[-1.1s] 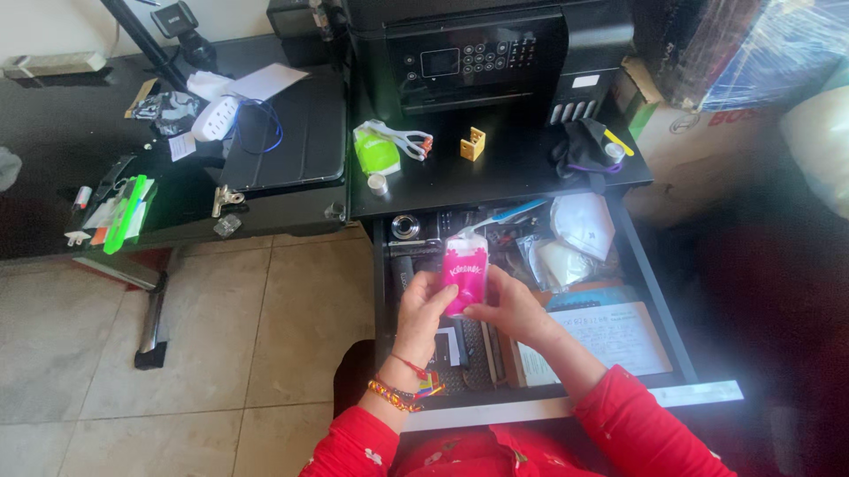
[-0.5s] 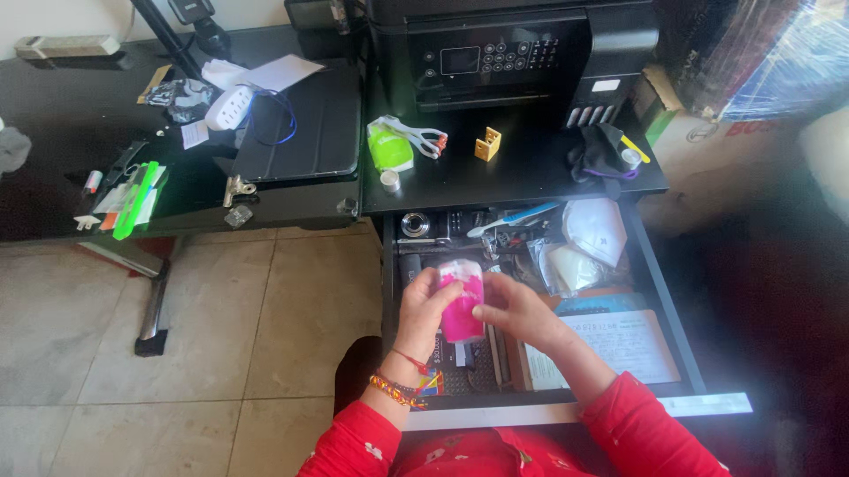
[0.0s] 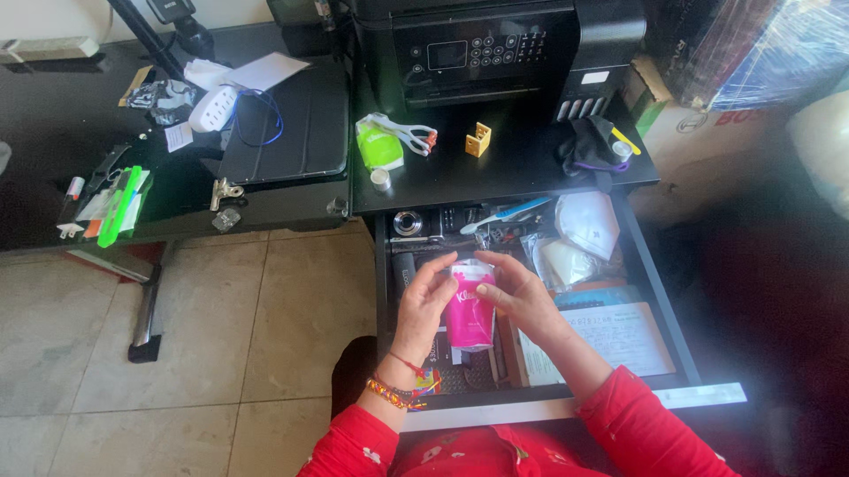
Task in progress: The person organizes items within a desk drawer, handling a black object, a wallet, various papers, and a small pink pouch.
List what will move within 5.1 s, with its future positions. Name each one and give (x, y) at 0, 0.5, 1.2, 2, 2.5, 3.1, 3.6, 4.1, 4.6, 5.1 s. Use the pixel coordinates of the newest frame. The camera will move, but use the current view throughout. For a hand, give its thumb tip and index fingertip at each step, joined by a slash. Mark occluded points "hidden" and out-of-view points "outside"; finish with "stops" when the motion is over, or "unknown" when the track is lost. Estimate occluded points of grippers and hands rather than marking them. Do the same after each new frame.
pink Kleenex tissue pack: (470, 307) (471, 316) (464, 329) (475, 326) (469, 324) (466, 325) (467, 328) (472, 330) (468, 343) (467, 341)
left hand: (456, 282)/(456, 258) (458, 290)/(460, 269) (454, 290)/(454, 286) (454, 283)/(459, 284) (449, 287)/(454, 283) (451, 287)/(455, 283) (452, 291)/(458, 286) (458, 296)/(466, 290) (471, 313)/(465, 305) (471, 314)/(462, 308)
right hand: (479, 289)/(478, 256) (478, 295)/(474, 263) (469, 307)/(467, 282) (479, 286)/(470, 279) (479, 290)/(483, 262) (467, 310)/(466, 278) (471, 308)/(473, 289) stops

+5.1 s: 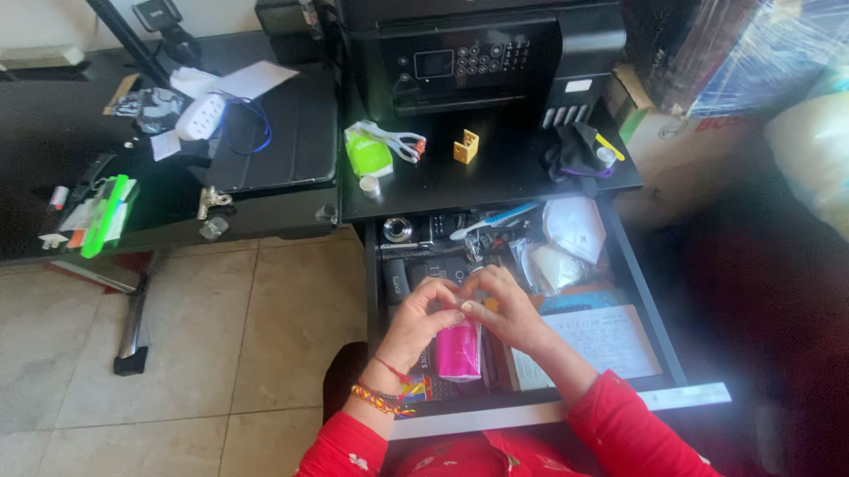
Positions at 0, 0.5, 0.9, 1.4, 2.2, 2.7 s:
right hand: (467, 306)/(469, 294) (472, 305)/(477, 298) (474, 312)/(479, 305) (475, 313)/(480, 306) (470, 311)/(472, 288) (475, 301)/(481, 297)

